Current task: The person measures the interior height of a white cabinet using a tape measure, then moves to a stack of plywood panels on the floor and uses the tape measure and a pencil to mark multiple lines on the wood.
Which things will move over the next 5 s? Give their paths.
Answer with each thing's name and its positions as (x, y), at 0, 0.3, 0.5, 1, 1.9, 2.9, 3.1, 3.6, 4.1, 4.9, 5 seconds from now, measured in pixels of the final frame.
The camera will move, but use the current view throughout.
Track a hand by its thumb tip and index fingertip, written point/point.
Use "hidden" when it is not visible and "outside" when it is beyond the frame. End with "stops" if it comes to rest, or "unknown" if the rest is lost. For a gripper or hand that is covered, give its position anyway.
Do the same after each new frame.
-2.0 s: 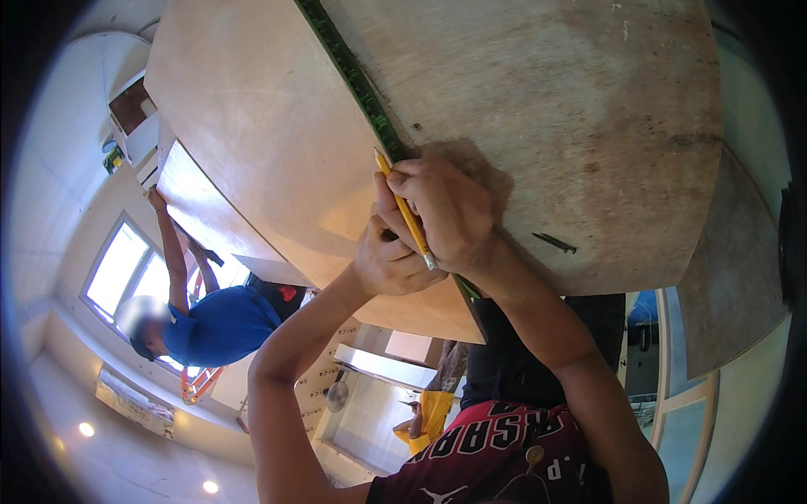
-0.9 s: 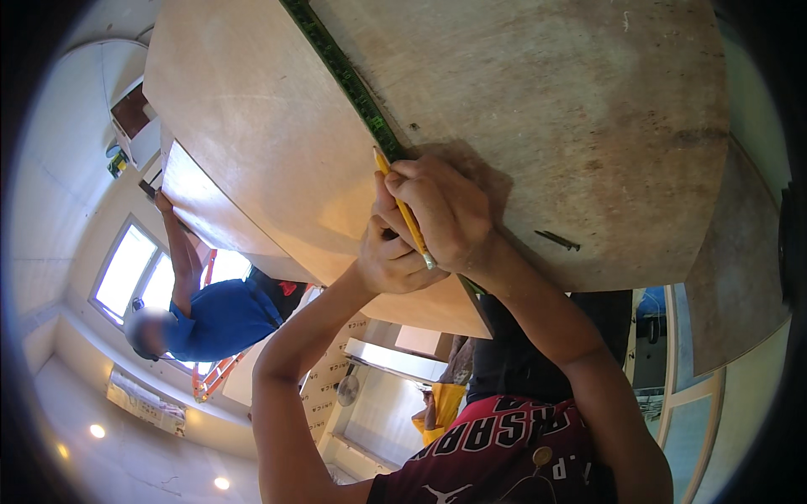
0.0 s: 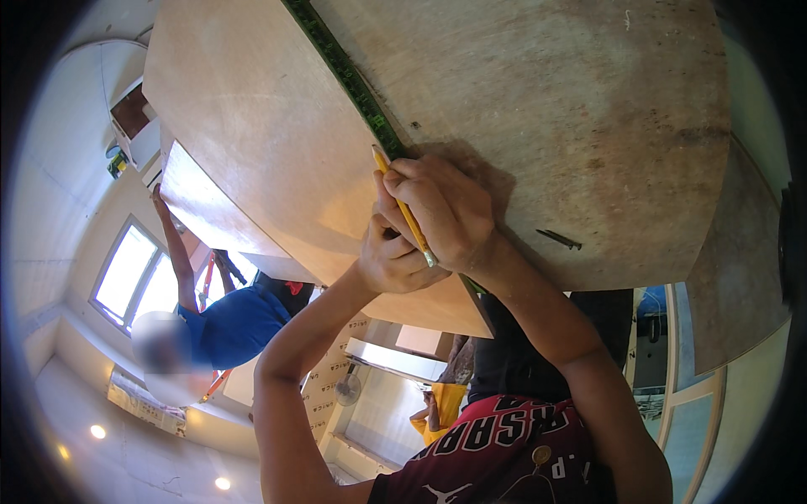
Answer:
yellow pencil: (405, 207) (406, 208) (434, 223) (503, 261) (517, 233) (547, 336) (508, 317) (458, 155) (439, 176) (432, 185) (433, 184)
green tape measure with black case: (362, 98) (365, 98) (371, 110) (417, 166) (491, 229) (480, 349) (443, 334) (418, 218) (421, 248) (418, 255) (418, 255)
left hand: (434, 260)/(445, 254) (435, 253)/(448, 251) (438, 257)/(448, 252) (460, 237)/(450, 233) (473, 212)/(466, 202) (290, 298)/(292, 279) (269, 281)/(274, 271) (256, 158)/(272, 148) (249, 178)/(265, 165) stops
right hand: (385, 184)/(403, 189) (386, 183)/(407, 192) (401, 194)/(417, 198) (477, 229)/(467, 214) (500, 240)/(511, 220) (512, 350)/(514, 307) (490, 334)/(474, 285) (430, 143)/(433, 139) (400, 156)/(409, 154) (400, 166)/(407, 161) (397, 169)/(407, 162)

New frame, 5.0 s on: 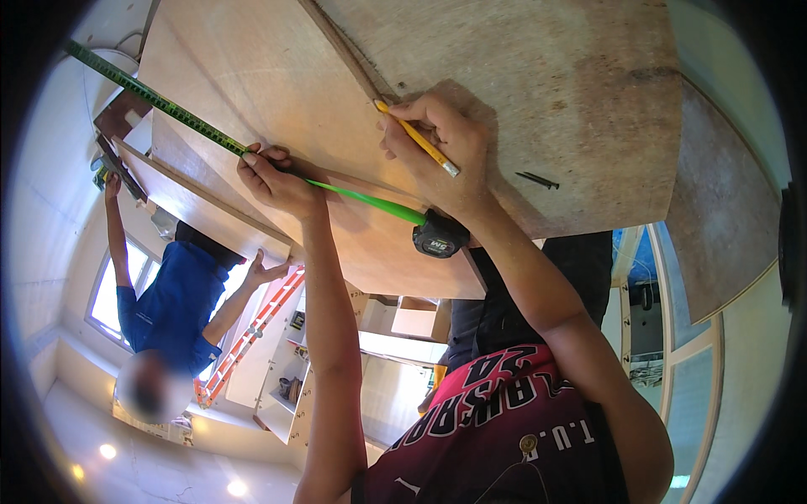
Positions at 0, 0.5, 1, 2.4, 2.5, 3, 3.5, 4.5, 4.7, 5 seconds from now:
yellow pencil: (419, 139) (419, 139) (420, 142) (460, 137) (457, 183) (458, 239) (440, 333) hidden hidden hidden
green tape measure with black case: (409, 215) (408, 215) (408, 215) (418, 191) (422, 182) (399, 228) (408, 389) (400, 412) (407, 411) (440, 385)
left hand: (246, 156)/(259, 147) (246, 157)/(261, 147) (246, 157)/(261, 147) (257, 141)/(271, 130) (259, 132)/(273, 121) (229, 219)/(232, 199) (307, 433)/(306, 424) (353, 431)/(356, 425) (357, 430)/(363, 422) (395, 391)/(409, 383)
right hand: (386, 128)/(395, 122) (389, 125)/(395, 120) (387, 130)/(398, 122) (422, 123)/(411, 103) (418, 172)/(418, 144) (451, 248)/(440, 220) (441, 347)/(418, 331) (605, 195)/(586, 175) (618, 199)/(599, 178) (552, 368)/(524, 315)

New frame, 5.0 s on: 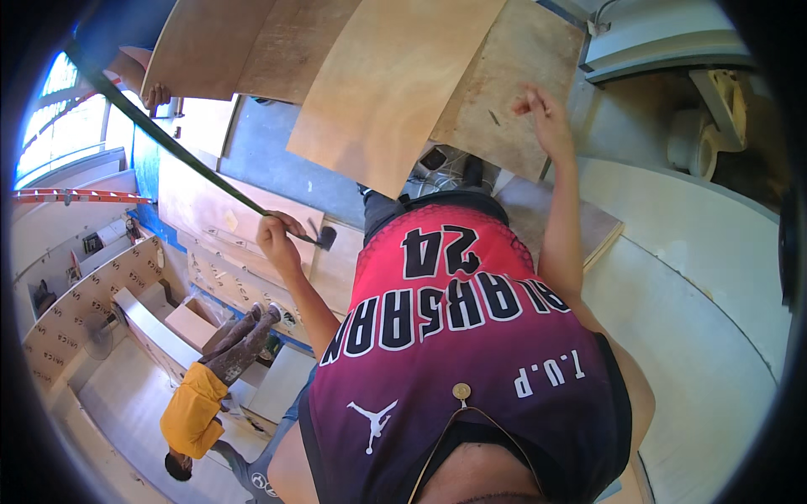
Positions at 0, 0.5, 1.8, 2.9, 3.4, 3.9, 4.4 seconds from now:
yellow pencil: hidden (440, 111) (437, 121) (419, 142) (414, 147) (410, 152) (405, 157)
green tape measure with black case: (322, 237) (387, 181) (403, 179) (397, 184) stops
left hand: (270, 213)/(286, 220) (365, 229)/(373, 241) (383, 217)/(386, 220) (381, 207)/(381, 204) (384, 203)/(384, 200) stops
right hand: (529, 94)/(517, 87) (393, 115)/(378, 97) (420, 133)/(419, 135) (408, 158)/(409, 158) (403, 164)/(402, 165) stops

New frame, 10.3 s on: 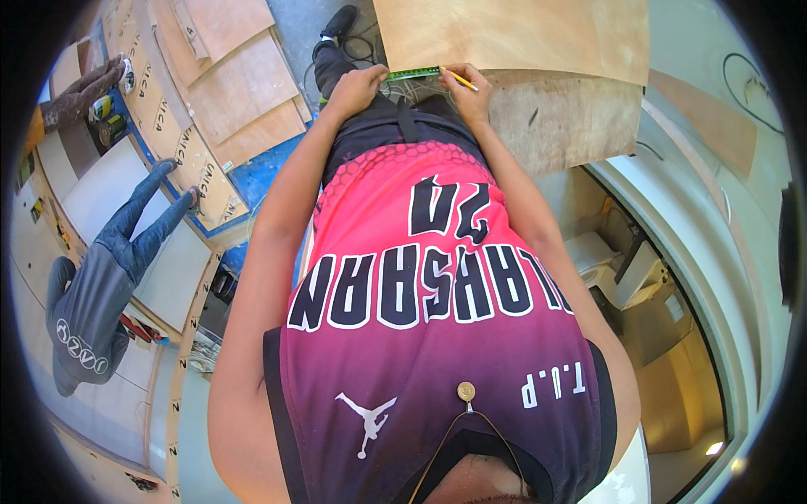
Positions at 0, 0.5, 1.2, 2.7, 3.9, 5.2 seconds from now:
green tape measure with black case: (412, 73) (412, 74) (412, 74) (351, 77) (297, 54) (602, 112)
left hand: (382, 78)/(385, 71) (380, 77)/(386, 72) (380, 78)/(386, 72) (330, 89)/(338, 95) (309, 71)/(318, 75) unknown
right hand: (445, 70)/(445, 69) (445, 69)/(444, 69) (444, 71)/(444, 70) (447, 77)/(446, 69) (426, 48)/(413, 28) (433, 41)/(441, 19)

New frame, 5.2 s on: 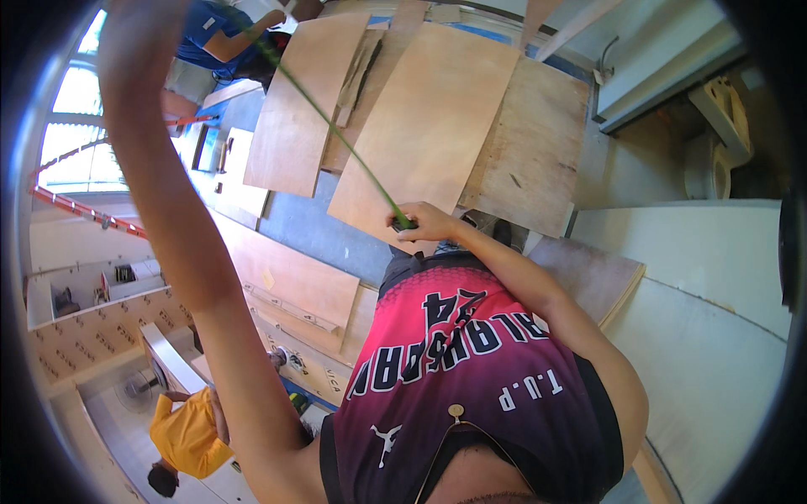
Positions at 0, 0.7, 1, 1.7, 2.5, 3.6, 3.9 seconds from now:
yellow pencil: hidden hidden (509, 213) (571, 277) (466, 383) (422, 242) (383, 204)
green tape measure with black case: (401, 220) (445, 228) (454, 230) (449, 238) (392, 239) (297, 210) (280, 219)
large light plywood panel: (426, 126) (426, 126) (426, 126) (426, 126) (426, 126) (433, 125) (421, 106)
right hand: (400, 238)/(390, 224) (450, 212)/(446, 210) (509, 192)/(499, 193) (575, 262)/(582, 254) (472, 370)/(476, 365) (413, 217)/(425, 219) (364, 185)/(384, 194)

